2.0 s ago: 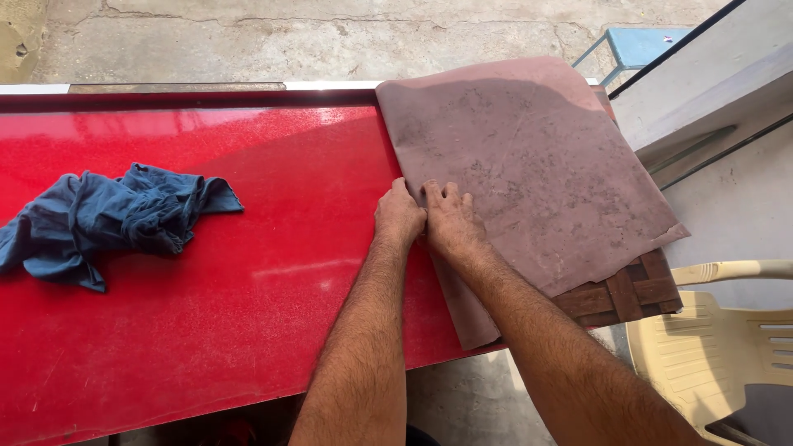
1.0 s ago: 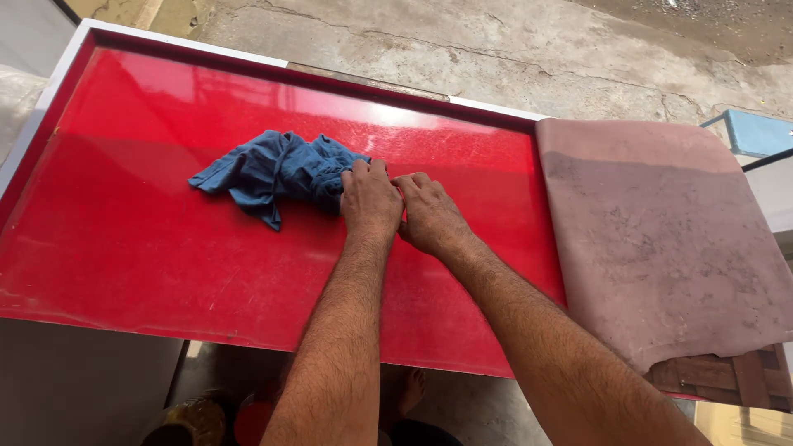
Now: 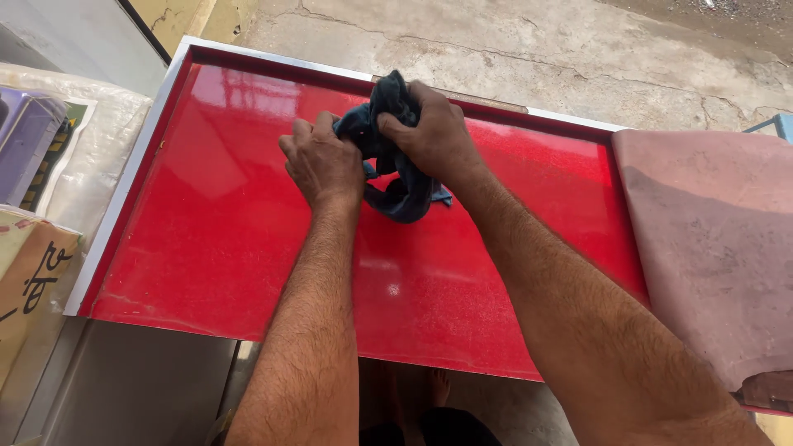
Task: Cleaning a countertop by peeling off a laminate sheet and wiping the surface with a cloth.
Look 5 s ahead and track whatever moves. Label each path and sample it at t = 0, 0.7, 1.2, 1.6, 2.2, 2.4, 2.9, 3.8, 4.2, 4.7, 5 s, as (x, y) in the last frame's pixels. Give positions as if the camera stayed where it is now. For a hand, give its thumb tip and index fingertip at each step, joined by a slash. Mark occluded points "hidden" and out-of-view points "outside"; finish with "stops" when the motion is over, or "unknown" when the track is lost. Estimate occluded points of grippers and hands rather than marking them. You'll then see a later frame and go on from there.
blue cloth: (390, 149) (403, 139) (415, 178) (418, 144) (412, 219) (401, 203) (395, 179) (376, 143) (351, 116) (345, 101) (338, 100)
left hand: (343, 136)/(340, 130) (302, 77)/(307, 86) (416, 147)/(413, 113) (389, 99)/(381, 91) (378, 186)/(378, 178) (398, 216)/(386, 196) (375, 165)/(373, 155) (381, 164)/(364, 129) (353, 135)/(339, 99) (351, 117)/(336, 81) (348, 112)/(337, 84)
right hand: (381, 119)/(394, 101) (430, 124)/(416, 117) (419, 116)/(419, 111) (461, 69)/(461, 64) (433, 216)/(441, 200) (413, 219)/(417, 192) (400, 196)/(412, 158) (384, 161)/(403, 123) (359, 142)/(370, 103) (354, 136)/(361, 95) (351, 144)/(356, 96)

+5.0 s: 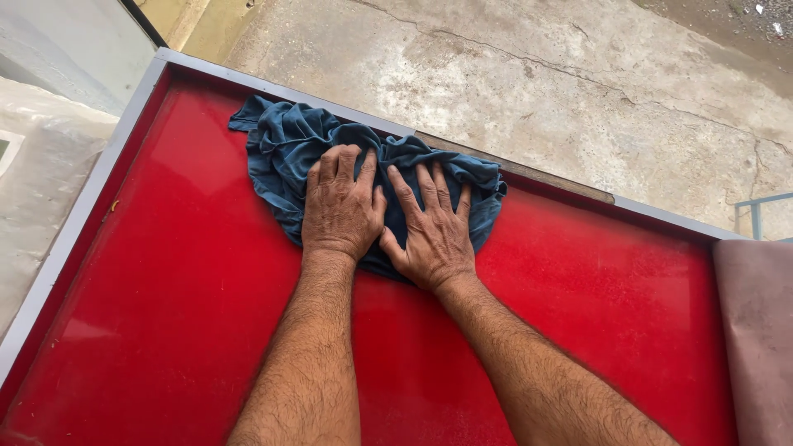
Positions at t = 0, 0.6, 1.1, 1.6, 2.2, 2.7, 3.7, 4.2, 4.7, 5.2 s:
blue cloth: (372, 180) (367, 179) (370, 178) (362, 170) (363, 169) (360, 168) (368, 159) (342, 159) (294, 158) (315, 176)
left hand: (382, 187)/(370, 150) (371, 185)/(367, 169) (373, 183)/(372, 155) (363, 175)/(362, 145) (363, 176)/(363, 144) (359, 173)/(360, 140) (375, 165)/(372, 130) (353, 170)/(340, 129) (298, 165)/(277, 122) (339, 172)/(307, 131)
right hand: (381, 232)/(395, 170) (374, 227)/(385, 170) (371, 227)/(388, 167) (365, 211)/(379, 158) (364, 211)/(380, 156) (363, 208)/(379, 152) (376, 195)/(391, 142) (356, 196)/(364, 141) (306, 188)/(308, 136) (349, 193)/(357, 146)

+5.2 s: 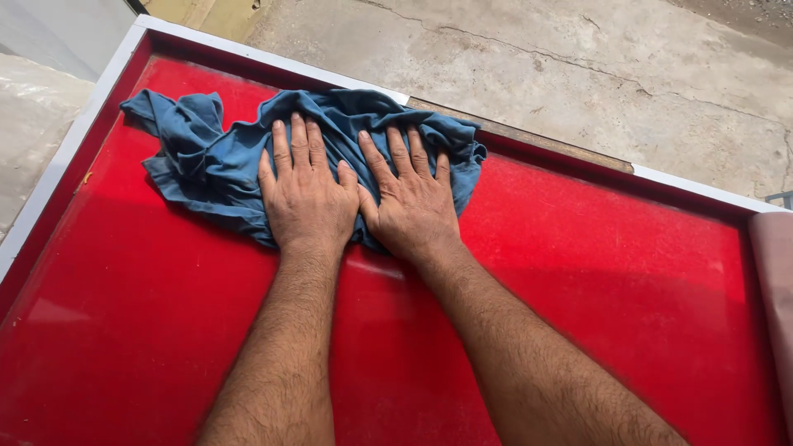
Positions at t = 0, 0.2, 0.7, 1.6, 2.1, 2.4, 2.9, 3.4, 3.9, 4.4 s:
blue cloth: (316, 167) (362, 171) (494, 181) (537, 189) (404, 181) (345, 175) (339, 172) (335, 172) (312, 174) (314, 178)
left hand: (343, 163)/(306, 119) (398, 168)/(368, 125) (545, 188)/(525, 132) (563, 211)/(562, 161) (396, 193)/(393, 142) (343, 189)/(334, 138) (346, 176)/(338, 139) (326, 189)/(318, 155) (297, 190)/(282, 151) (299, 191)/(279, 155)
right hand: (353, 185)/(362, 134) (411, 193)/(429, 141) (541, 216)/(582, 166) (561, 198)/(615, 169) (401, 197)/(437, 151) (354, 192)/(376, 143) (356, 189)/(369, 138) (341, 199)/(356, 141) (307, 203)/(303, 150) (305, 202)/(297, 153)

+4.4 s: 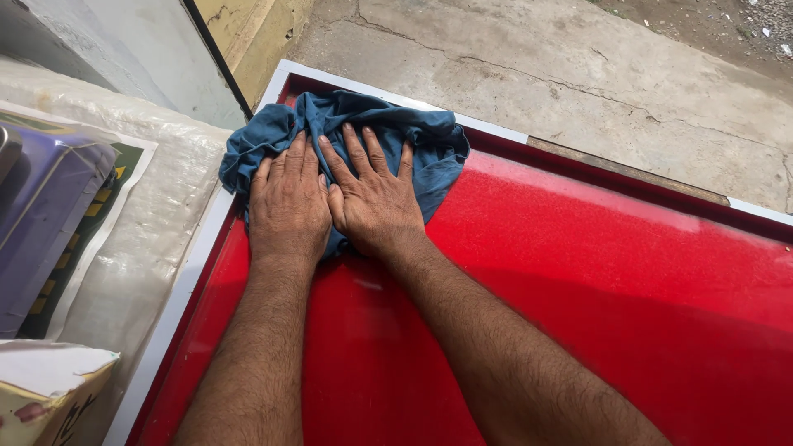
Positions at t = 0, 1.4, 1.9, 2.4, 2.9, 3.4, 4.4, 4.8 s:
blue cloth: (337, 164) (398, 344) (390, 306) (384, 236) (375, 173) (372, 186) (479, 417) (478, 361)
left hand: (324, 175)/(307, 143) (400, 378)/(385, 325) (396, 322)/(383, 273) (390, 240)/(373, 195) (388, 173)/(370, 131) (391, 196)/(371, 150) outside/(483, 391) (496, 373)/(490, 321)
right hand: (329, 183)/(323, 140) (404, 393)/(417, 331) (401, 332)/(412, 278) (394, 249)/(406, 200) (393, 182)/(405, 139) (401, 209)/(413, 162) outside/(506, 408) (501, 387)/(508, 336)

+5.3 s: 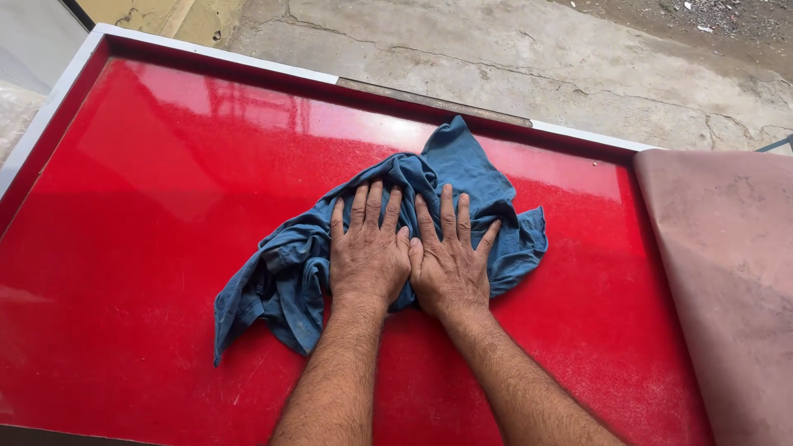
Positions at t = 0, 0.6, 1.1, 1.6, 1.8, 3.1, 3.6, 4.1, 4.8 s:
blue cloth: (390, 235) (395, 198) (429, 275) (496, 304) (502, 294) (512, 156) (534, 177) (565, 246) (466, 338)
left hand: (408, 231)/(394, 187) (410, 198)/(394, 154) (441, 294)/(424, 241) (519, 317)/(513, 264) (527, 305)/(524, 254) (550, 140)/(538, 104) (563, 186)/(552, 145) (582, 275)/(573, 225) (464, 353)/(441, 303)
right hand: (414, 240)/(422, 196) (418, 214)/(426, 169) (448, 311)/(462, 257) (525, 331)/(550, 283) (531, 319)/(552, 268) (554, 158)/(586, 123) (569, 199)/(597, 162) (584, 287)/(613, 242) (474, 366)/(498, 314)

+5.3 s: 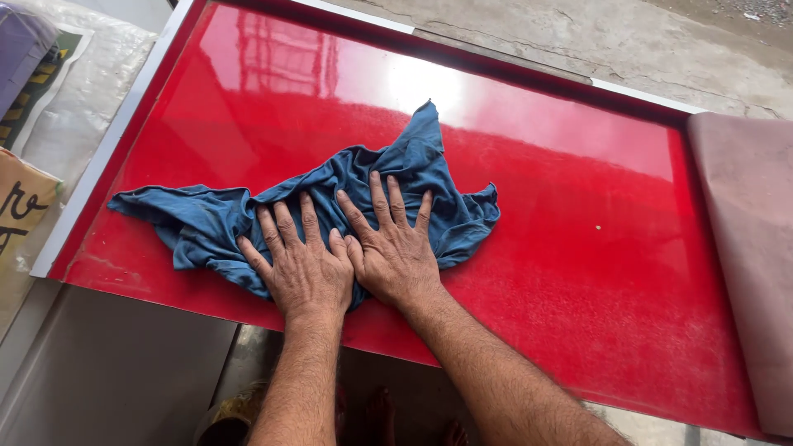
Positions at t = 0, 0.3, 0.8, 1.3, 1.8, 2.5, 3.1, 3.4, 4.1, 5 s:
blue cloth: (328, 217) (295, 194) (288, 106) (291, 64) (242, 130) (281, 253) (335, 181) (304, 123) (255, 112) (366, 252)
left hand: (335, 232)/(299, 193) (309, 206)/(275, 166) (293, 117)/(273, 81) (290, 56)/(269, 30) (238, 141)/(196, 108) (294, 284)/(233, 258) (342, 176)/(324, 137) (310, 109)/(287, 75) (250, 98)/(216, 69) (383, 257)/(357, 212)
right hand: (346, 239)/(342, 192) (317, 213)/(313, 168) (304, 120)/(297, 78) (306, 61)/(295, 28) (245, 141)/(229, 99) (304, 291)/(288, 245) (349, 182)/(359, 138) (318, 113)/(325, 74) (258, 96)/(262, 52) (388, 253)/(410, 194)

